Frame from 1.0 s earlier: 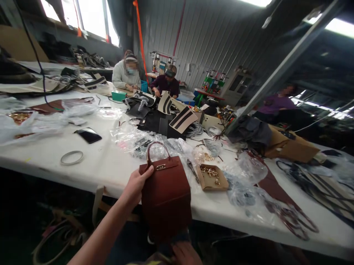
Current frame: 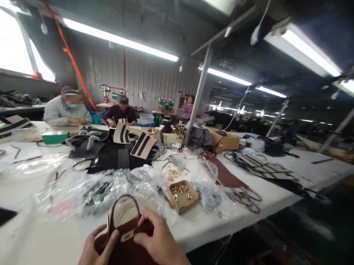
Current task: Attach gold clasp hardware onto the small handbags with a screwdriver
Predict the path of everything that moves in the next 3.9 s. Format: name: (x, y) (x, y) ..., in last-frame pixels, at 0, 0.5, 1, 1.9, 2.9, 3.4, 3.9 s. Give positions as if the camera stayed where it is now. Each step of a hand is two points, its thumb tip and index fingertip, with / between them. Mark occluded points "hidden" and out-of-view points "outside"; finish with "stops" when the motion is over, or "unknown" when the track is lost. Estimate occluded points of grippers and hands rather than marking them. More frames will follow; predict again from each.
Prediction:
small brown leather handbag panel with handle: (131, 249) outside (134, 254) (135, 253) hidden hidden hidden
left hand: (122, 225)/(109, 222) (120, 235)/(121, 236) (119, 226)/(120, 233) (122, 229)/(119, 231) unknown
right hand: (141, 237)/(141, 225) (147, 219)/(147, 216) (146, 218)/(147, 216) (147, 215)/(145, 213) (193, 199)/(190, 196) (193, 200)/(189, 196) (187, 188)/(184, 187)

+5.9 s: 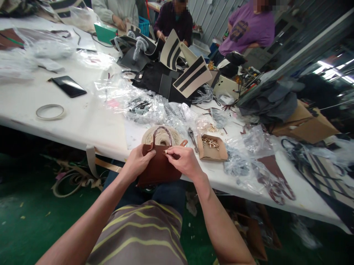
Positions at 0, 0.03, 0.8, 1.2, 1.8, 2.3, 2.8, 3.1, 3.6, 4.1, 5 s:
left hand: (155, 151)/(156, 150) (155, 151)/(156, 150) (155, 150)/(155, 149) (155, 149)/(155, 148) (156, 149)/(157, 148) (158, 150)/(158, 149) (156, 151)/(157, 153) (157, 152)/(157, 153) (157, 152)/(157, 153) (156, 153)/(157, 155) (167, 152)/(163, 148)
right hand: (168, 155)/(165, 156) (168, 155)/(165, 157) (166, 153)/(161, 157) (165, 152)/(162, 157) (165, 152)/(162, 155) (164, 153)/(162, 158) (165, 154)/(163, 156) (164, 152)/(163, 157) (164, 154)/(163, 157) (164, 154)/(164, 159) (168, 151)/(173, 145)

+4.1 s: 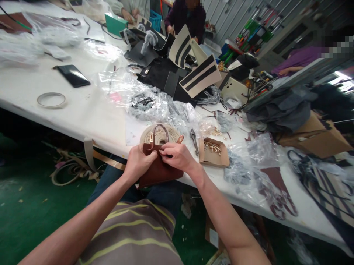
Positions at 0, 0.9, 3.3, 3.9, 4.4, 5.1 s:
small brown leather handbag panel with handle: (160, 166) (161, 163) (160, 160) (157, 160) (157, 164) (147, 163)
small gold clasp fitting: hidden hidden (165, 162) hidden hidden (148, 144)
left hand: (155, 152)/(156, 154) (166, 152)/(162, 147) (157, 138)/(150, 138) (149, 140)/(148, 143) (147, 144)/(145, 141) (143, 140)/(150, 142)
right hand: (163, 154)/(163, 159) (168, 152)/(173, 146) (168, 161)/(160, 152) (168, 151)/(166, 140) (166, 151)/(165, 147) (149, 144)/(148, 141)

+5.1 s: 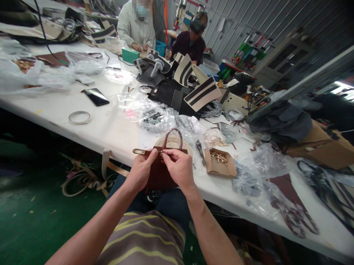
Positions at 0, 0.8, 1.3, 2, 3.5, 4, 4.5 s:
small brown leather handbag panel with handle: (161, 171) (171, 173) (170, 177) (172, 175) hidden (167, 164) (171, 179)
small gold clasp fitting: (161, 154) (160, 156) (161, 159) (162, 163) hidden hidden hidden
left hand: (159, 150)/(163, 152) (164, 156)/(159, 155) (168, 160)/(164, 158) (167, 160)/(167, 159) unknown
right hand: (162, 154)/(161, 152) (159, 159)/(155, 161) (228, 142)/(226, 142) (230, 134)/(231, 136) unknown

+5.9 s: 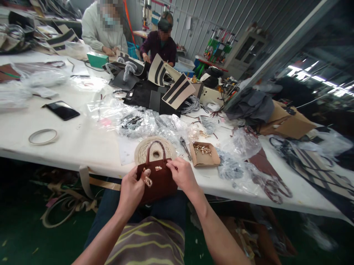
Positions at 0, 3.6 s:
small brown leather handbag panel with handle: (158, 181) (132, 207)
left hand: (150, 170)/(150, 169) (103, 214)/(120, 182)
right hand: (169, 164)/(165, 165) (176, 166)/(166, 162)

